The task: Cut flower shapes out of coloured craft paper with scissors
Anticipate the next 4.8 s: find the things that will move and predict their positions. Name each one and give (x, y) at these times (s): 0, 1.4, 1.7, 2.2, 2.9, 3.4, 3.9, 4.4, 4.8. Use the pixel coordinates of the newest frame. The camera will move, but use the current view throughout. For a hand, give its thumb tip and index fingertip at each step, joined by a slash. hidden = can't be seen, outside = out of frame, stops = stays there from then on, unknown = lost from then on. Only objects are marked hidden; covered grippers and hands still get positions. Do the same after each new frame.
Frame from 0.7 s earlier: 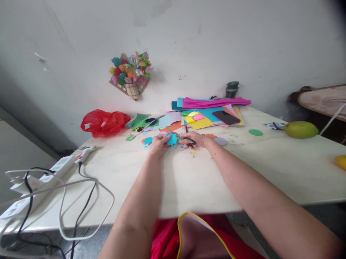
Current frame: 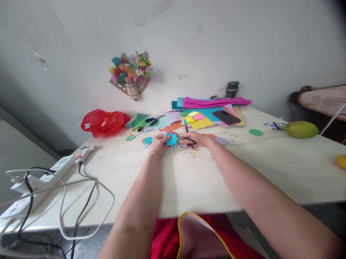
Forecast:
left hand: (172, 135)/(167, 140) (172, 136)/(167, 140) (172, 136)/(167, 141) (172, 136)/(166, 140) (167, 132)/(162, 137) stops
right hand: (180, 143)/(184, 144) (181, 145)/(185, 144) (181, 145)/(185, 145) (184, 143)/(186, 144) (173, 143)/(181, 144) (171, 143)/(177, 146) (174, 144)/(181, 146) (177, 145)/(182, 147) (177, 143)/(183, 146)

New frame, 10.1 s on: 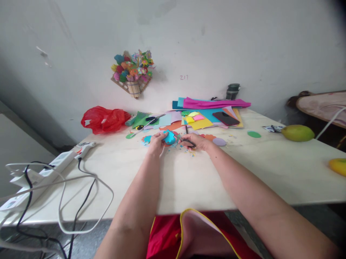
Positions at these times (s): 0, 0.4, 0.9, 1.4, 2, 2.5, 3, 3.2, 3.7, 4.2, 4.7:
blue paper flower: (169, 137) (169, 138) (169, 137) (170, 137) (170, 136) (170, 136) (170, 137) (170, 137) (170, 136) (175, 139) (177, 142)
black-handled scissors: (182, 140) (182, 139) (183, 136) (182, 137) (180, 138) (179, 138) (181, 137) (182, 136) (181, 137) (185, 128) (185, 128)
left hand: (170, 131)/(164, 137) (170, 131)/(164, 136) (169, 131)/(163, 137) (170, 131)/(164, 136) (169, 128)/(164, 134) (170, 128)/(165, 134) (169, 129)/(165, 134) (169, 128)/(165, 133) (170, 128)/(165, 134) (177, 135)/(170, 139) (179, 138)/(173, 141)
right hand: (180, 142)/(182, 143) (179, 143)/(180, 143) (179, 139)/(184, 142) (175, 141)/(180, 143) (172, 141)/(177, 142) (170, 140)/(175, 142) unknown

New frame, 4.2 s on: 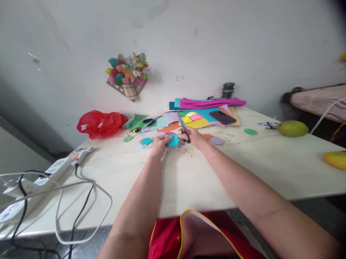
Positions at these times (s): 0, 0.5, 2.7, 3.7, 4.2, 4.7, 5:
blue paper flower: (174, 140) (175, 143) (175, 141) (172, 135) (169, 135) stops
black-handled scissors: (183, 128) (183, 129) (182, 130) (181, 130) (181, 134) (181, 137) (181, 137)
right hand: (176, 137)/(180, 131) (178, 138)/(179, 132) (178, 137)/(179, 131) (174, 137)/(178, 131) (172, 137)/(178, 136) (175, 142)/(180, 144) (175, 142)/(180, 144)

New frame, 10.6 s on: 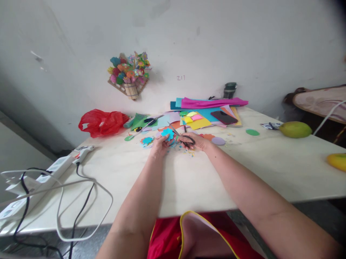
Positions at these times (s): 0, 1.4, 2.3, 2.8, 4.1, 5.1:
blue paper flower: (168, 135) (171, 137) (171, 138) (171, 138) (176, 141) (168, 136)
black-handled scissors: (181, 137) (183, 137) (183, 138) (184, 136) (184, 129) (182, 136)
left hand: (170, 134)/(167, 134) (173, 138)/(169, 136) (173, 138)/(169, 137) (174, 139)/(170, 138) (179, 143)/(177, 141) (172, 135)/(167, 135)
right hand: (176, 138)/(181, 142) (178, 142)/(184, 145) (179, 143)/(184, 144) (179, 141)/(184, 143) (179, 139)/(180, 132) (177, 138)/(183, 141)

